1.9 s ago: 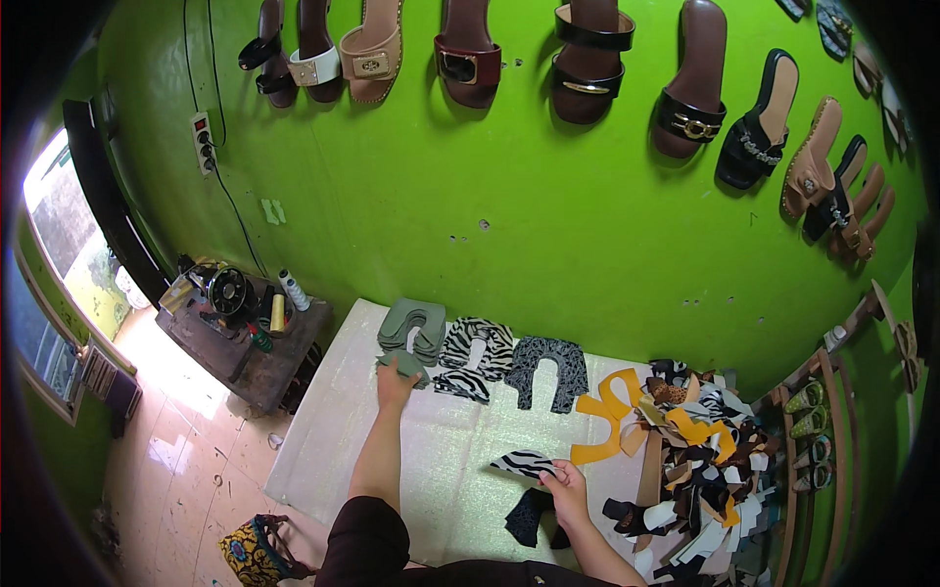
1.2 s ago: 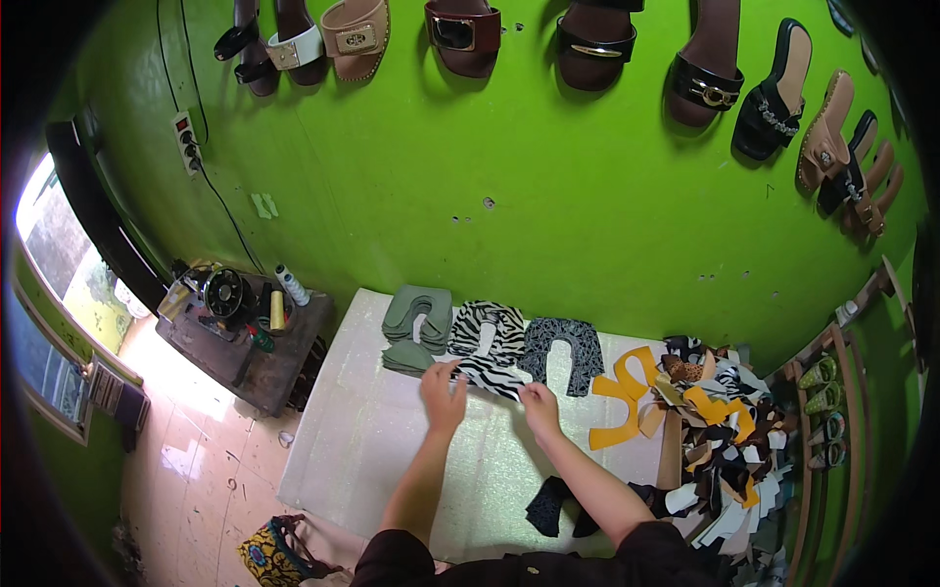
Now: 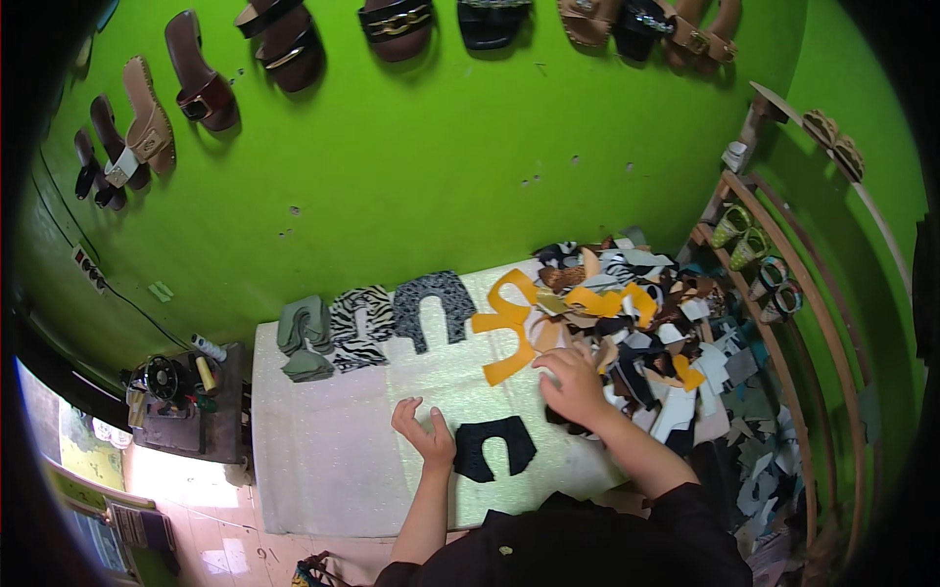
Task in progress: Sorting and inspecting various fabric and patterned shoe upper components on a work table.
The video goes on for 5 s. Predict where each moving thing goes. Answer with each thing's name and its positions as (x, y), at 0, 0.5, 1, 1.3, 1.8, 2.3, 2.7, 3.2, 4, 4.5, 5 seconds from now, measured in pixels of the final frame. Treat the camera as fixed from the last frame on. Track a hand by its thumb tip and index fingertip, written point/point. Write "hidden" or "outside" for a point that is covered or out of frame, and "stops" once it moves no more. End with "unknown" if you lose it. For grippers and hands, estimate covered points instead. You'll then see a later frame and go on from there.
black patterned U-shaped upper: hidden hidden hidden hidden (582, 353) (552, 331) (555, 354) (568, 425) (494, 455) (486, 449) (531, 396)
tan leaf-shaped piece: hidden hidden hidden hidden hidden (577, 357) (632, 361) (642, 360) stops
left hand: (433, 413)/(418, 400) (586, 395)/(585, 382) (585, 370)/(576, 371) (567, 362)/(562, 358) (578, 363)/(573, 362) (533, 341)/(532, 344) (526, 339)/(531, 339) (556, 416)/(543, 387) (456, 495)/(452, 495) (439, 476)/(437, 479) (466, 475)/(462, 473)
right hand: (545, 378)/(539, 365) (606, 374)/(597, 363) (616, 381)/(613, 375) (615, 382)/(609, 374) (614, 384)/(612, 379) (616, 375)/(615, 357) (638, 360)/(637, 358) (587, 423)/(571, 359) (505, 443)/(506, 437) (511, 434)/(514, 429) (572, 372)/(573, 369)

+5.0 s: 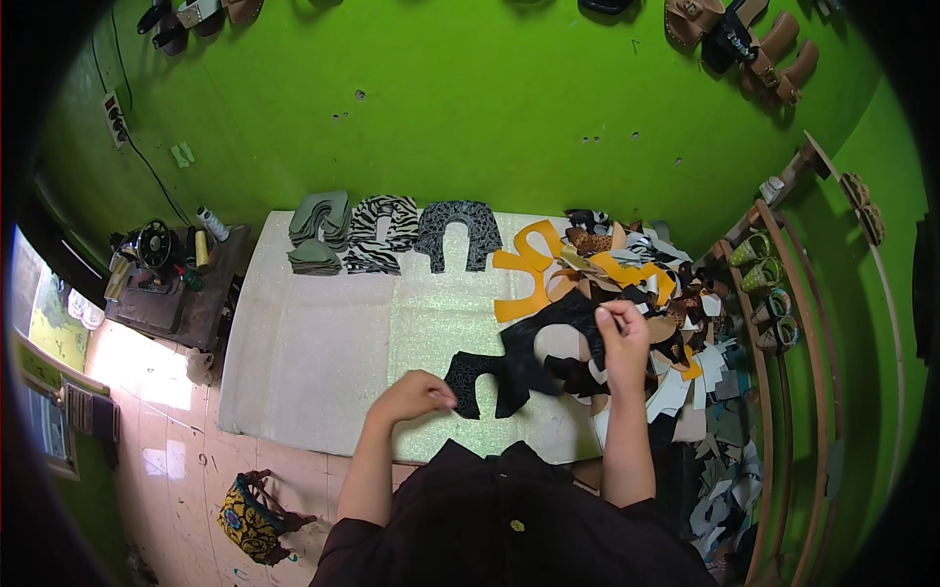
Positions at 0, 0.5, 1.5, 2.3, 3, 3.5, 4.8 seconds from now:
stack of black patterned uppers: (482, 376) (482, 376) (482, 376) (482, 376) (487, 374) (488, 371) (423, 385)
black patterned U-shaped upper: (552, 326) (534, 334) (492, 381) (486, 358) (489, 364) (489, 365) (422, 383)
left hand: (457, 401)/(452, 399) (443, 357)/(443, 346) (453, 397)/(455, 384) (462, 380)/(470, 345) (473, 392)/(447, 362) (468, 373)/(447, 369) (402, 391)/(398, 382)
right hand: (599, 309)/(599, 309) (554, 334)/(544, 327) (527, 391)/(528, 389) (522, 378)/(517, 374) (499, 393)/(527, 370) (507, 386)/(528, 381) (455, 385)/(449, 382)

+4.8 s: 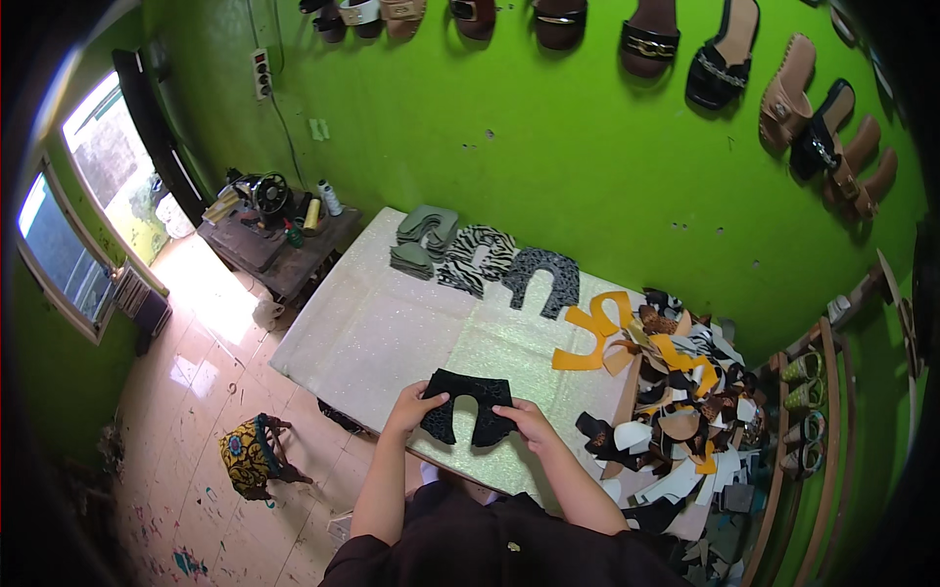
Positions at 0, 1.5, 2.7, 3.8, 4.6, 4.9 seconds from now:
stack of black patterned uppers: (468, 396) (370, 229) (392, 220) stops
black patterned U-shaped upper: (468, 390) (374, 229) (394, 219) stops
left hand: (448, 396)/(447, 389) (365, 234)/(365, 234) (409, 238)/(407, 223) (412, 345)/(413, 342) (558, 435)/(562, 418) (595, 453)/(602, 437)
right hand: (495, 408)/(491, 405) (389, 252)/(394, 256) (428, 224)/(442, 218) (439, 360)/(442, 353) (619, 473)/(638, 458) (660, 449)/(683, 441)

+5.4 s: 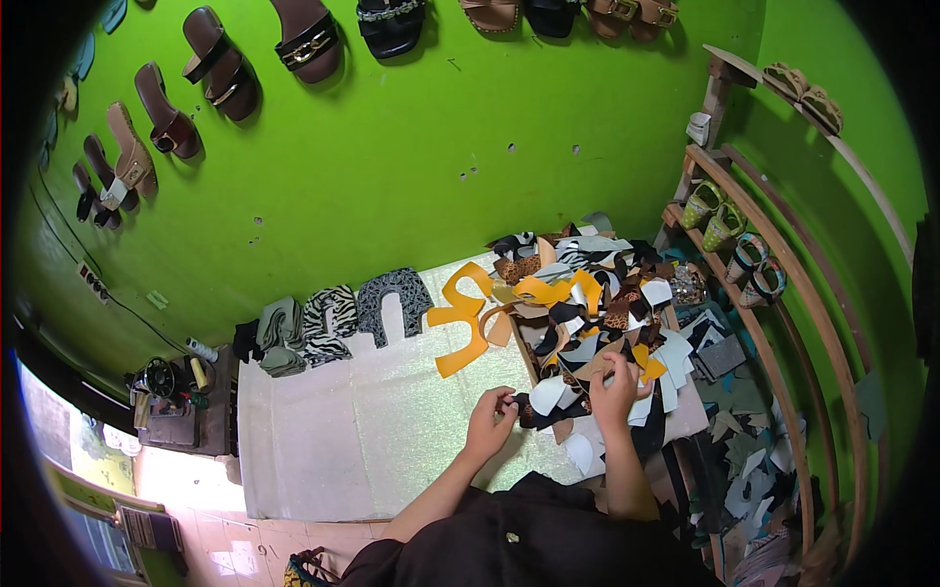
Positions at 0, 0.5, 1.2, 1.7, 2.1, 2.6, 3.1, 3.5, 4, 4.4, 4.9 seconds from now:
brown leopard-print upper: (620, 310) (622, 298) (546, 320) (526, 383) (473, 431) (418, 447) (452, 445) (457, 437) (457, 436) (474, 439) (475, 442)
black fabric scrap: hidden hidden (581, 282) (556, 323) (536, 336) (561, 322) stops
plain black fabric piece: (524, 408) (524, 408) (524, 408) (524, 408) (524, 408) (524, 408) (524, 408) (524, 408) (524, 408) (511, 405) (500, 408)
left hand: (516, 406)/(511, 391) (533, 399)/(533, 382) (478, 378)/(468, 360) (515, 396)/(511, 393) (473, 425)/(469, 425) (407, 456)/(401, 450) (431, 448)/(432, 446) (440, 444)/(436, 427) (470, 461)/(449, 438) (451, 448)/(443, 431) (477, 450)/(462, 427)
right hand: (598, 373)/(604, 355) (635, 292)/(635, 277) (583, 281)/(584, 271) (548, 337)/(551, 331) (493, 392)/(495, 345) (463, 432)/(460, 430) (466, 434)/(472, 442) (483, 441)/(480, 418) (473, 451)/(470, 424) (525, 427)/(523, 416) (497, 407)/(498, 388)

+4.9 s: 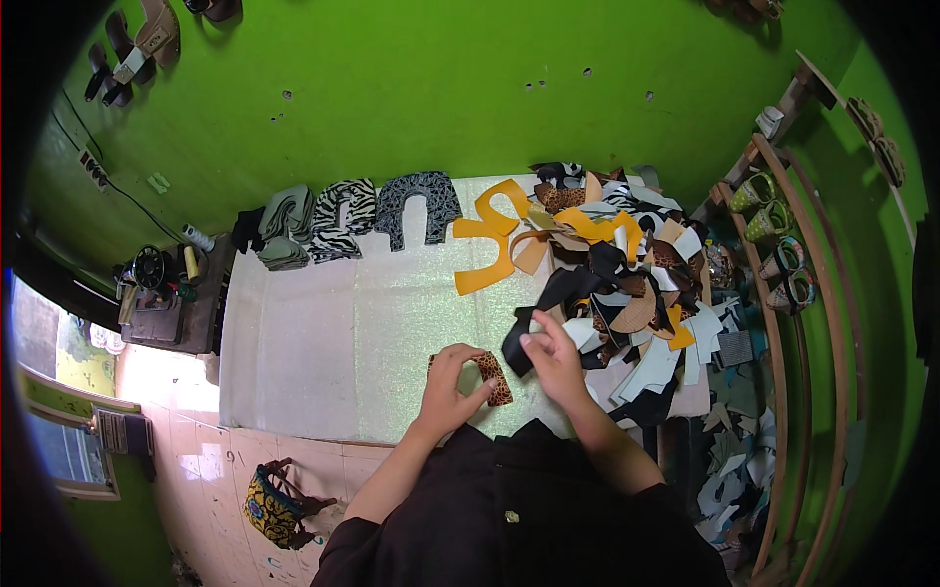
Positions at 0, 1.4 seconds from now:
brown leopard-print upper: (489, 373) (464, 372)
plain black fabric piece: (521, 340) (603, 270)
left hand: (491, 382)/(480, 353) (442, 365)/(432, 361)
right hand: (524, 338)/(526, 317) (485, 364)/(491, 367)

